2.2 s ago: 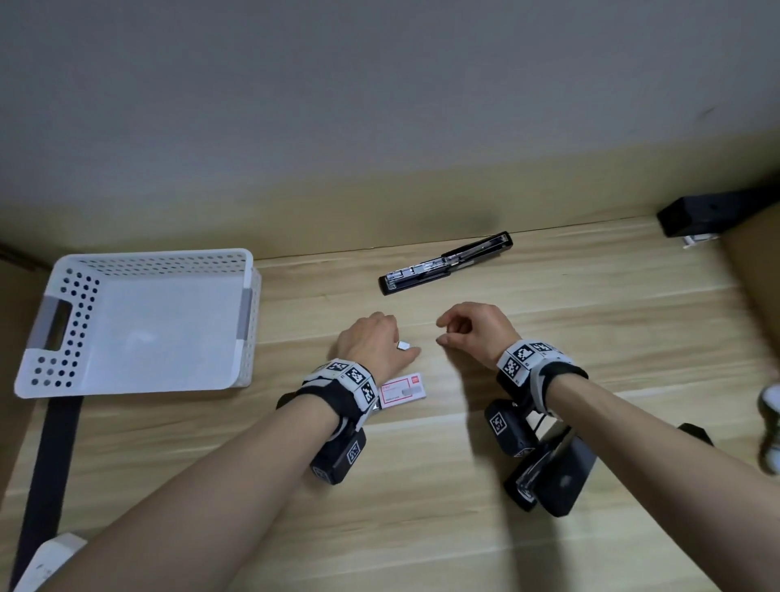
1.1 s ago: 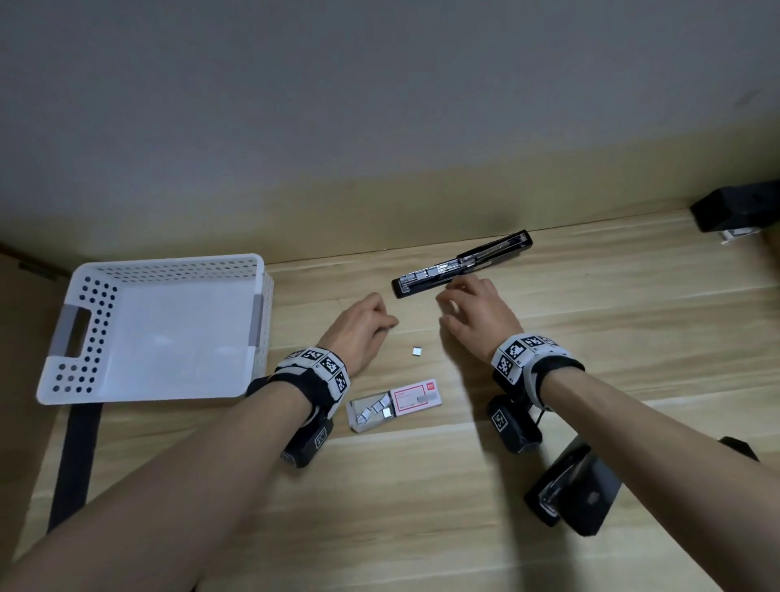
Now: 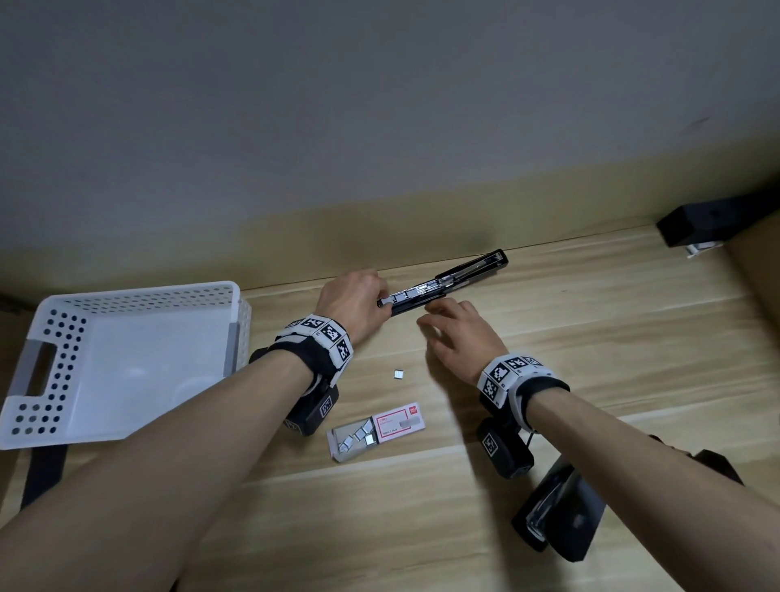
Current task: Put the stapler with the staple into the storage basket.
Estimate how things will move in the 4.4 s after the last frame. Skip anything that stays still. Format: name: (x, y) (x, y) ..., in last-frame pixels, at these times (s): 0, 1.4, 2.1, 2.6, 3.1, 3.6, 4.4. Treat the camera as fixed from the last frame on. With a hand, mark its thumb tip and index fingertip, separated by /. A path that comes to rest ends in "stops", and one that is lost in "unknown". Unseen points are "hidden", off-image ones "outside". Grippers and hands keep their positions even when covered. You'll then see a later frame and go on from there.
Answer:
small black stapler: (441, 283) (437, 283) (449, 273) (450, 270) (453, 273) (448, 283) (444, 292)
short strip of staples: (386, 300) (380, 301) hidden hidden hidden hidden (407, 353)
left hand: (388, 297)/(387, 296) (383, 308)/(379, 294) (386, 313)/(385, 305) (390, 320)/(382, 314) (393, 321)/(385, 315) (397, 320)/(387, 316) (376, 357)/(380, 345)
right hand: (432, 340)/(420, 324) (412, 294)/(413, 299) (382, 301)/(395, 303) (386, 308)/(395, 307) (390, 313)/(403, 303) (390, 308)/(401, 310) (408, 350)/(417, 352)

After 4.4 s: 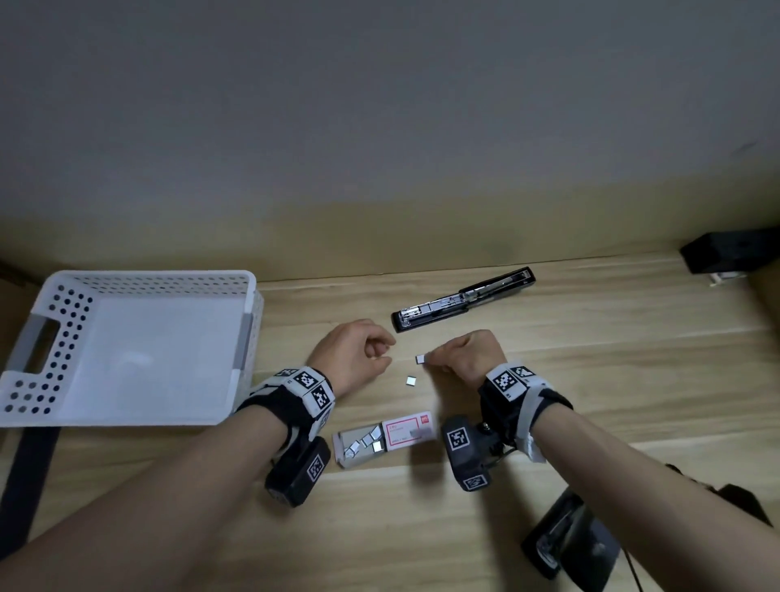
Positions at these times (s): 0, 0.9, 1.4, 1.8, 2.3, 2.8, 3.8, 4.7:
small black stapler: (463, 299) (466, 295) (465, 295) (466, 295) (466, 294) (463, 297) (464, 298) (397, 365)
short strip of staples: (420, 359) (411, 307) (416, 314) (418, 317) hidden hidden hidden hidden
left hand: (389, 360)/(394, 349) (413, 305)/(410, 306) (414, 317)/(411, 318) (417, 318)/(413, 318) (423, 314)/(410, 316) (412, 311)/(404, 314) (411, 318)/(408, 321) (338, 391)/(338, 386)
right hand: (422, 356)/(431, 359) (467, 347)/(463, 322) (468, 349)/(467, 313) (468, 350)/(468, 311) (469, 350)/(467, 310) (467, 350)/(468, 311) (465, 348)/(469, 309) (431, 345)/(439, 322)

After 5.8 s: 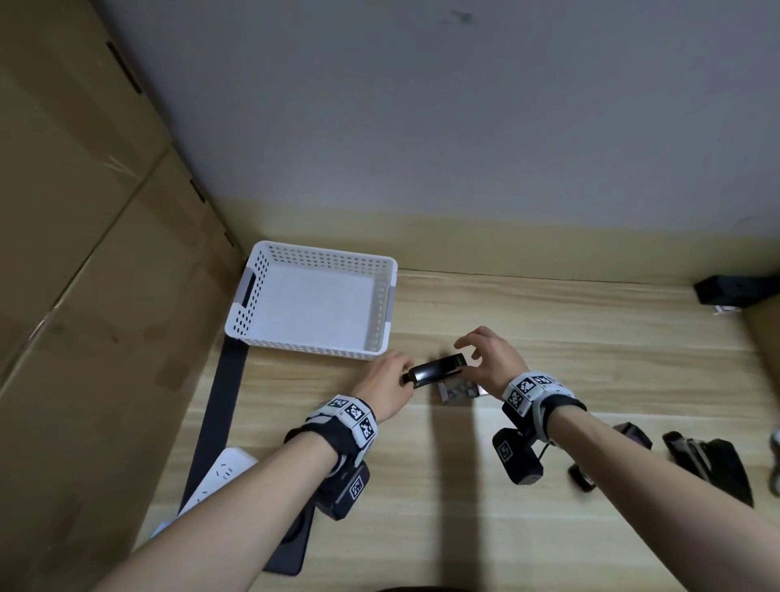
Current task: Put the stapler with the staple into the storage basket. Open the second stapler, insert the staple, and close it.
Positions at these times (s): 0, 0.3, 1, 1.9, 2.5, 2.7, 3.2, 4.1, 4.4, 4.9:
small black stapler: (434, 371) (454, 365) (385, 301) (278, 274) (271, 293) stops
large black stapler: (597, 464) (597, 464) (597, 464) (597, 464) (597, 464) (602, 465) (614, 468) (588, 442) (576, 399) (512, 294)
left hand: (409, 380)/(413, 367) (441, 376)/(442, 361) (369, 314)/(364, 307) (269, 295)/(264, 283) (354, 289)/(348, 267) (428, 329)/(425, 316) (547, 428)/(539, 410) (553, 467)/(546, 446) (536, 422)/(524, 401) (459, 315)/(450, 303)
right hand: (466, 370)/(455, 351) (498, 377)/(489, 359) (435, 334)/(428, 327) (371, 307)/(359, 306) (457, 339)/(445, 336) (550, 396)/(536, 388) (643, 484)/(622, 449) (617, 447)/(615, 425) (612, 396)/(607, 378) (548, 275)/(546, 260)

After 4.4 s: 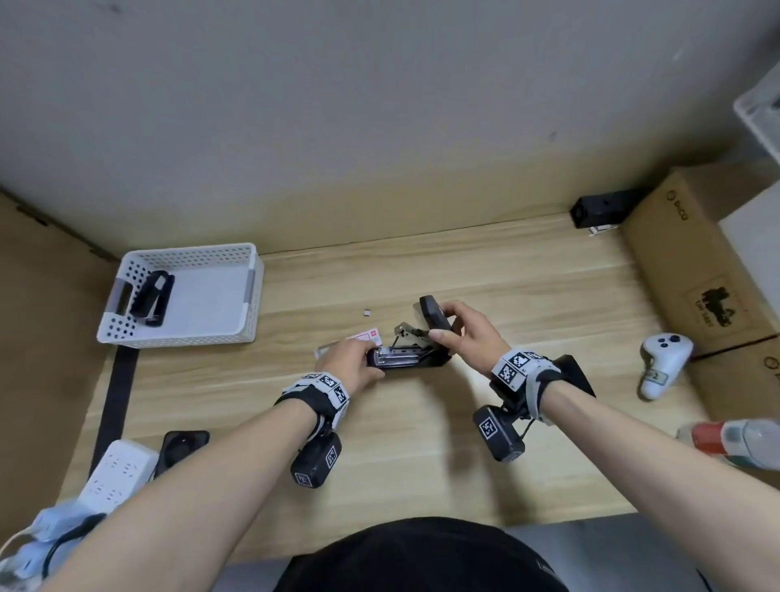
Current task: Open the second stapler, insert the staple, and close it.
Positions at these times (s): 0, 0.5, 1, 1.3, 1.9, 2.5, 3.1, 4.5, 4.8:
large black stapler: (416, 343) (347, 253) (344, 263) (355, 270) (356, 274) (351, 274) (351, 274) (360, 270) (361, 270)
short strip of staples: (366, 312) (366, 312) (366, 312) (366, 312) (366, 312) (367, 314) hidden (323, 285) (321, 283)
left hand: (385, 371)/(379, 353) (308, 285)/(302, 275) (300, 290)/(293, 284) (304, 296)/(295, 287) (304, 302)/(300, 295) (312, 331)/(302, 301) (278, 371)/(284, 354) (323, 280)/(319, 283) (320, 281)/(318, 282)
right hand: (430, 333)/(433, 317) (366, 231)/(368, 217) (370, 257)/(372, 243) (387, 273)/(387, 255) (392, 274)/(392, 253) (369, 313)/(373, 308) (332, 321)/(326, 324) (361, 310)/(375, 285) (362, 311)/(376, 287)

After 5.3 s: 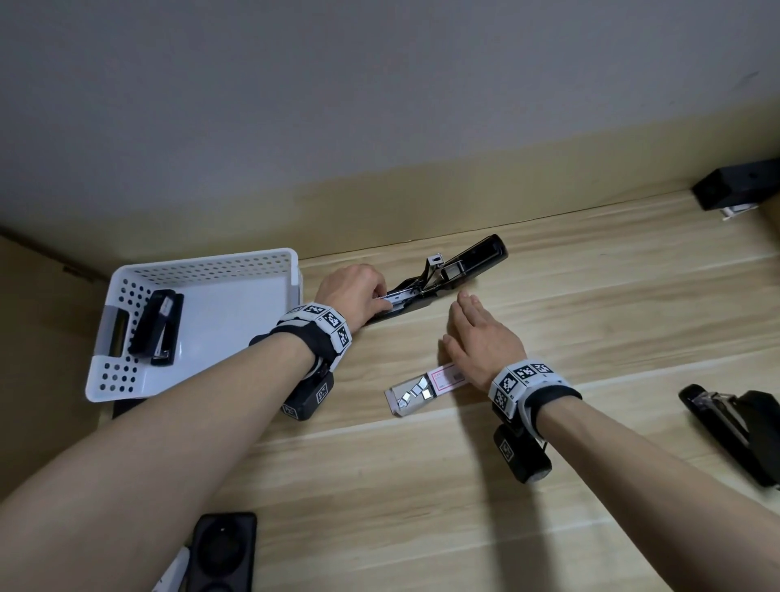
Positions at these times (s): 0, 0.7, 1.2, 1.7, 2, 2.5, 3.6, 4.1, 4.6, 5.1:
staple box inner tray: (409, 394) (413, 394) (409, 402) (395, 401) (394, 417) (390, 417) (412, 443) stops
red and white staple box sleeve: (446, 378) hidden hidden (465, 380) (478, 379) stops
short strip of staples: hidden hidden hidden hidden hidden hidden (402, 379) (405, 375) (388, 381) (366, 349)
bunch of staple pieces: (413, 393) (415, 392) (411, 400) (394, 401) (394, 416) (388, 415) (395, 410) stops
left hand: (392, 300)/(382, 295) (414, 407)/(405, 392) (401, 418)/(398, 398) (385, 420)/(378, 402) (376, 422)/(374, 424) (380, 438)/(377, 417) (355, 434)/(375, 416) (409, 375)/(412, 370) (393, 380)/(386, 376) (373, 353)/(366, 350)
right hand: (446, 333)/(456, 299) (435, 409)/(428, 390) (437, 408)/(426, 393) (470, 398)/(458, 364) (406, 431)/(400, 391) (407, 409)/(406, 396) (422, 395)/(423, 383) (457, 362)/(448, 333) (428, 368)/(422, 357) (420, 353)/(416, 345)

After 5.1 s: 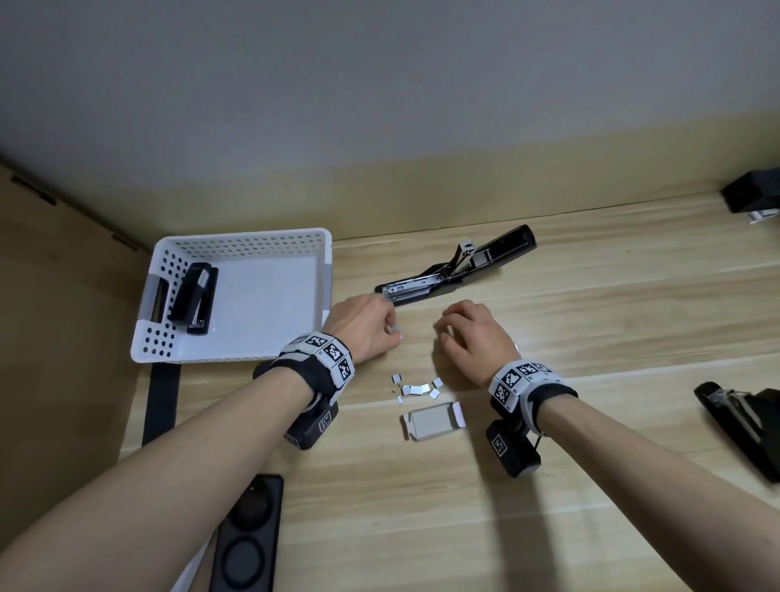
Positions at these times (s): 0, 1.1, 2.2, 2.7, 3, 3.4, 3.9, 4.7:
short strip of staples: (394, 330) (402, 352) (400, 287) (400, 286) hidden hidden hidden hidden
short strip of staples: hidden (411, 355) (446, 339) (446, 339) (446, 340) (446, 341) (447, 341) (430, 337)
left hand: (400, 333)/(392, 330) (393, 351)/(399, 352) (401, 289)/(400, 291) (402, 288)/(399, 288) (406, 294)/(400, 283) (392, 316)/(402, 287) (400, 308)/(416, 283) (413, 337)/(420, 333)
right hand: (444, 336)/(439, 329) (406, 362)/(415, 350) (429, 358)/(440, 329) (429, 359)/(440, 331) (430, 358)/(440, 332) (430, 356)/(442, 336) (453, 348)/(443, 331) (430, 335)/(438, 337)

